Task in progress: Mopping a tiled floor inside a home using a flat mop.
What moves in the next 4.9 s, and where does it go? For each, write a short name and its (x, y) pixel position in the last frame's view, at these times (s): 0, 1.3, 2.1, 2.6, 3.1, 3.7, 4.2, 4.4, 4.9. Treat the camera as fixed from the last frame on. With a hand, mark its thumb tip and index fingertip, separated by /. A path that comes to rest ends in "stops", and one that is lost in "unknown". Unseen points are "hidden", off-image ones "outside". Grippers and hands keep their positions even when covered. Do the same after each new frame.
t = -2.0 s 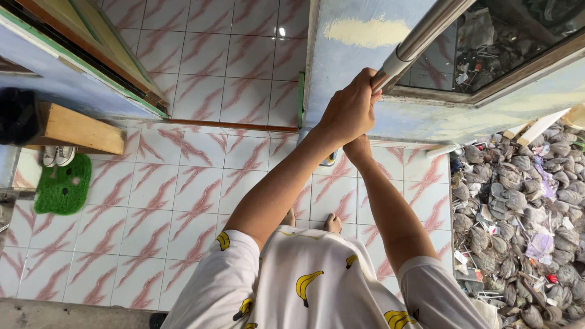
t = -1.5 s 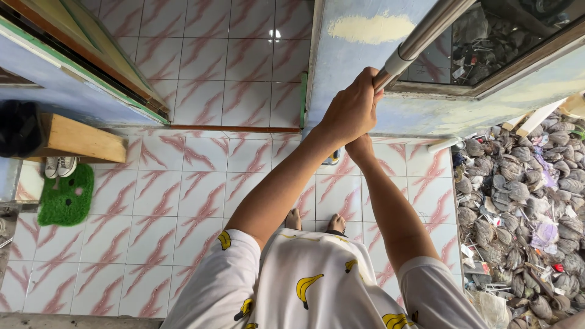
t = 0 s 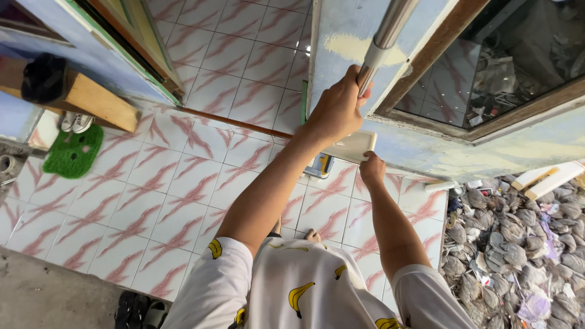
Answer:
flat mop with metal handle: (362, 82) (267, 76) (220, 4) outside outside outside (144, 1) outside outside
left hand: (357, 103)/(364, 87) (243, 91)/(241, 75) outside outside (219, 16)/(220, 10) (201, 14)/(200, 14) (189, 40)/(191, 30) (196, 34)/(195, 22) outside
right hand: (364, 160)/(365, 152) (262, 122)/(270, 112) (273, 113)/(282, 103) (255, 42)/(263, 29) outside outside (106, 3)/(110, 6) (124, 9)/(125, 7) outside

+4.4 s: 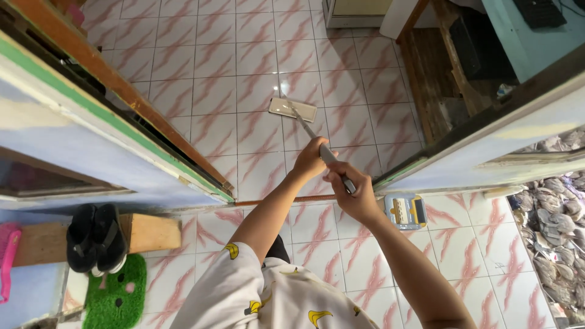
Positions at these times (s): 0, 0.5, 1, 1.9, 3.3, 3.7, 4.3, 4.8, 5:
flat mop with metal handle: (313, 135) (287, 47) (286, 25) (328, 141) (316, 187) (278, 251) (255, 269) (266, 319) outside
left hand: (336, 154)/(325, 140) (299, 90)/(298, 68) (293, 79)/(299, 54) (339, 172)/(344, 156) (334, 212)/(337, 201) (307, 275)/(308, 259) (275, 281)/(282, 269) outside/(293, 321) outside
right hand: (331, 174)/(328, 171) (296, 79)/(297, 76) (301, 65)/(300, 62) (350, 203)/(350, 199) (344, 260)/(342, 253) outside outside outside outside

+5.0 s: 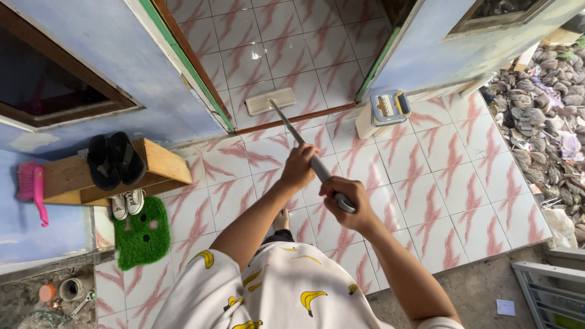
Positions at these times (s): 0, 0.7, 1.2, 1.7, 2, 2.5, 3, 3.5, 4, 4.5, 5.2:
flat mop with metal handle: (294, 133) (308, 88) (293, 23) outside outside outside outside outside outside outside outside
left hand: (313, 163)/(317, 151) (323, 123)/(326, 113) (310, 65)/(311, 54) (322, 16)/(321, 10) outside outside outside outside outside outside outside
right hand: (329, 201)/(328, 197) (325, 148)/(323, 144) (304, 59)/(302, 50) outside outside outside outside outside outside outside outside

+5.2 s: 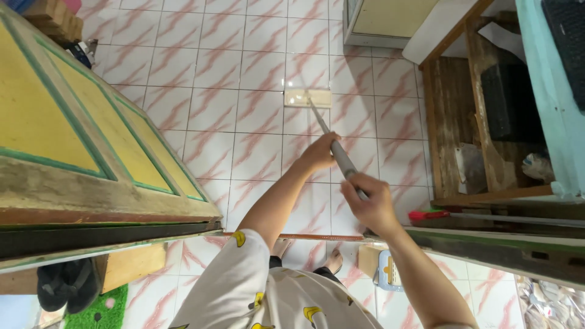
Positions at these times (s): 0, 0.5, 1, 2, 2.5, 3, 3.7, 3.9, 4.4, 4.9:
flat mop with metal handle: (322, 122) (303, 77) (300, 159) (260, 129) (250, 98) (270, 221) (244, 228) (239, 236) (251, 300) outside
left hand: (343, 156)/(339, 140) (311, 132)/(314, 105) (323, 182)/(326, 177) (278, 167)/(269, 140) (265, 166)/(249, 140) (303, 225)/(294, 219) (267, 230)/(267, 218) (260, 239)/(264, 229) (278, 289)/(283, 287) outside
right hand: (345, 183)/(348, 187) (302, 116)/(304, 122) (320, 241)/(335, 245) (267, 173)/(267, 169) (259, 133)/(260, 129) (302, 308)/(295, 304) (260, 328)/(257, 327) outside outside outside

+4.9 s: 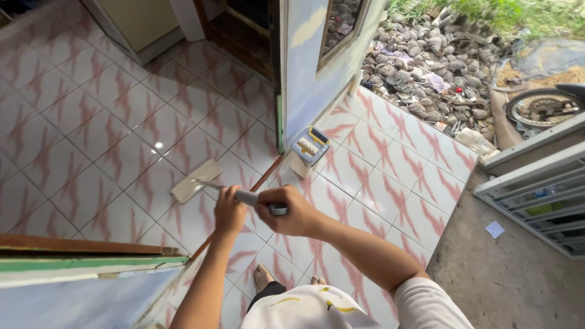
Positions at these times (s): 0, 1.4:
flat mop with metal handle: (219, 188) (254, 148)
left hand: (244, 200)/(242, 189) (276, 161)/(277, 154)
right hand: (258, 210)/(260, 213) (287, 168)/(292, 177)

